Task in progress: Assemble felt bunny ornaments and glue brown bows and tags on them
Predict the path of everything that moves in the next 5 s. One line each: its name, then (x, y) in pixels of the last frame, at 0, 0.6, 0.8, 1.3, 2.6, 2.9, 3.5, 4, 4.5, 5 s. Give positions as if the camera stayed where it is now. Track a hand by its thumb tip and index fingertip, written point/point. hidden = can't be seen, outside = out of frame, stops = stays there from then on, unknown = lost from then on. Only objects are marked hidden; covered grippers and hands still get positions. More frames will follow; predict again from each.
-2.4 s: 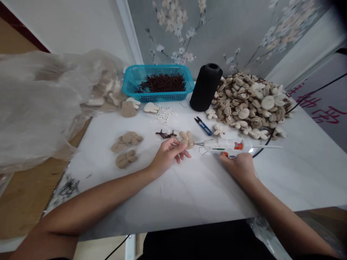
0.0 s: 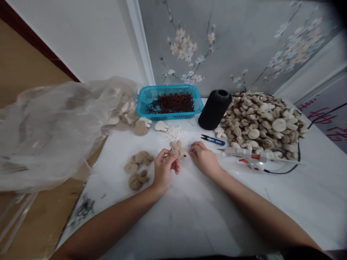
tan felt bunny: (178, 151) (183, 152) (184, 152) (184, 153) (177, 147) (157, 149) (173, 161) (180, 170) (180, 170) (181, 175)
small white tag: hidden (192, 155) (190, 155) (188, 157) (182, 151) (163, 154) (176, 168) (178, 178) (179, 178) (179, 183)
brown cord bow: hidden hidden hidden hidden hidden (179, 157) (190, 172) (189, 174) (190, 175) (189, 171)
left hand: (177, 155)/(172, 159) (183, 156)/(178, 158) (185, 156)/(180, 158) (186, 157)/(181, 159) (175, 152)/(170, 153) (157, 157)/(151, 159) (170, 169)/(165, 168) (175, 174)/(172, 175) (176, 175)/(173, 176) (178, 178)/(176, 180)
right hand: (192, 152)/(190, 152) (196, 154)/(194, 154) (194, 154)/(192, 154) (192, 155)/(192, 154) (196, 152)/(198, 146) (181, 159)/(179, 157) (193, 170)/(191, 172) (193, 173)/(189, 175) (193, 174)/(189, 175) (193, 170)/(190, 172)

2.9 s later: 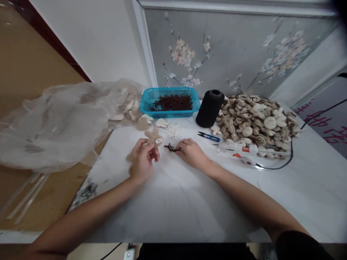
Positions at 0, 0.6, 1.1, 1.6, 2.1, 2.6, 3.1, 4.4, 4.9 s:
tan felt bunny: (155, 137) (168, 151) (174, 159) (174, 159) (174, 163) (176, 168) (176, 170) (177, 170) (193, 167)
small white tag: (159, 141) (169, 156) (171, 165) (171, 166) (170, 169) (174, 174) (175, 174) (176, 175) (194, 173)
brown cord bow: (176, 149) (183, 163) (183, 164) (183, 165) (183, 162) (183, 159) (177, 168) (178, 170) (194, 167)
left hand: (154, 144)/(149, 146) (166, 158)/(162, 157) (170, 162)/(168, 164) (171, 164)/(169, 165) (172, 166)/(171, 168) (175, 169)/(172, 175) (176, 170)/(173, 175) (177, 171)/(174, 174) (188, 170)/(185, 169)
right hand: (177, 151)/(176, 150) (187, 161)/(186, 163) (187, 164)/(184, 166) (188, 165)/(184, 166) (187, 161)/(185, 163) (189, 160)/(186, 161) (184, 169)/(181, 170) (189, 164)/(186, 164) (232, 182)/(236, 189)

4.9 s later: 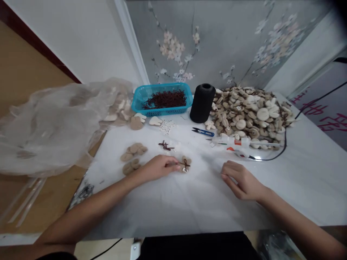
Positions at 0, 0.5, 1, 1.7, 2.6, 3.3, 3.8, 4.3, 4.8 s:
white hot glue gun: (234, 143) (234, 143) (251, 142) (218, 156) (217, 156) (221, 158) (221, 158) (223, 156) (240, 143)
tan felt bunny: (127, 156) (132, 151) (137, 145) (181, 157) (182, 159) (181, 158) (181, 158) (181, 158) (170, 151)
right hand: (223, 176)/(227, 183) (239, 155)/(248, 152) (236, 152)/(244, 165) (211, 161)/(223, 170) (213, 163)/(226, 172) (215, 164)/(231, 173) (217, 165)/(229, 174) (218, 164)/(231, 174) (229, 149)/(238, 149)

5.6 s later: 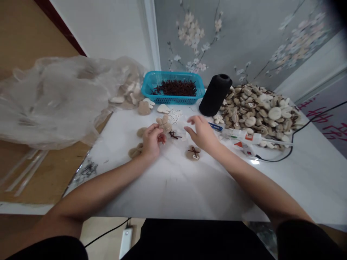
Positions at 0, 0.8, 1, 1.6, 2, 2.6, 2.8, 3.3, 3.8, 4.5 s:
small white tag: hidden hidden hidden (177, 122) (172, 129) (172, 130) (172, 131) (162, 124) (163, 125) (165, 126)
left hand: (163, 130)/(160, 131) (162, 130)/(160, 131) (164, 130)/(162, 131) (168, 128)/(165, 130) (168, 128)/(165, 132) (168, 128)/(165, 131) (169, 129)/(166, 132) (158, 124)/(157, 126) (159, 124)/(157, 126) (161, 126)/(159, 127)
right hand: (189, 127)/(189, 121) (181, 124)/(179, 122) (178, 126)/(177, 126) (179, 121)/(178, 122) (176, 129)/(175, 130) (174, 129)/(184, 120) (172, 132)/(182, 121) (175, 129)/(176, 122) (175, 133)/(174, 135) (181, 133)/(179, 135)

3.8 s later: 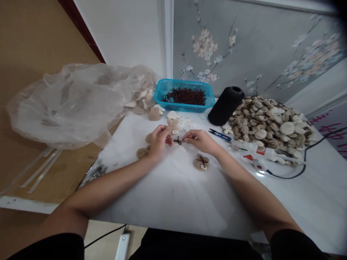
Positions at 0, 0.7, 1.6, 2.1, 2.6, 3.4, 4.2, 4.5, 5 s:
tan felt bunny: (173, 127) (176, 128) (177, 134) (182, 138) (182, 138) (183, 138) (186, 139) (187, 140) (194, 175)
small white tag: (175, 131) (177, 133) (178, 138) (183, 142) (183, 142) (185, 142) (186, 144) (188, 146) (193, 179)
brown cord bow: (183, 141) (188, 142) (191, 131) (184, 136) (184, 137) (183, 137) (184, 139) (185, 140) (197, 175)
brown cord bow: (177, 141) (177, 141) (189, 136) hidden hidden hidden hidden hidden (191, 135)
left hand: (171, 130)/(169, 132) (173, 132)/(170, 133) (176, 134)/(175, 137) (180, 138)/(179, 140) (181, 139)/(180, 141) (181, 140)/(180, 140) (183, 140)/(181, 141) (184, 141)/(182, 142) (194, 171)/(196, 171)
right hand: (185, 140)/(184, 141) (191, 140)/(189, 142) (194, 130)/(191, 132) (187, 135)/(184, 136) (187, 136)/(185, 137) (187, 137)/(184, 137) (185, 139)/(184, 134) (186, 140)/(185, 136) (234, 171)/(238, 178)

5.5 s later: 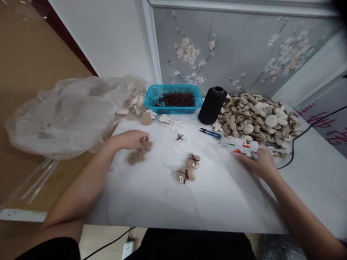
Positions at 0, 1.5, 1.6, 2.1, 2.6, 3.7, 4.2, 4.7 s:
white hot glue gun: (243, 146) (220, 151) (220, 151) (222, 152) (224, 153) (226, 152) (240, 137) (236, 139)
tan felt bunny: (146, 144) (187, 149) (187, 149) (186, 149) (185, 147) (185, 146) (173, 131) (171, 132)
left hand: (143, 148)/(145, 144) (186, 153)/(183, 151) (186, 153)/(183, 151) (186, 153)/(183, 151) (184, 150)/(180, 148) (183, 148)/(179, 147) (171, 134)/(167, 133) (169, 135)/(166, 134)
right hand: (237, 154)/(246, 156) (216, 157)/(219, 159) (216, 157)/(218, 158) (217, 157)/(220, 159) (218, 159)/(222, 162) (220, 157)/(224, 160) (230, 145)/(241, 144) (231, 140)/(230, 136)

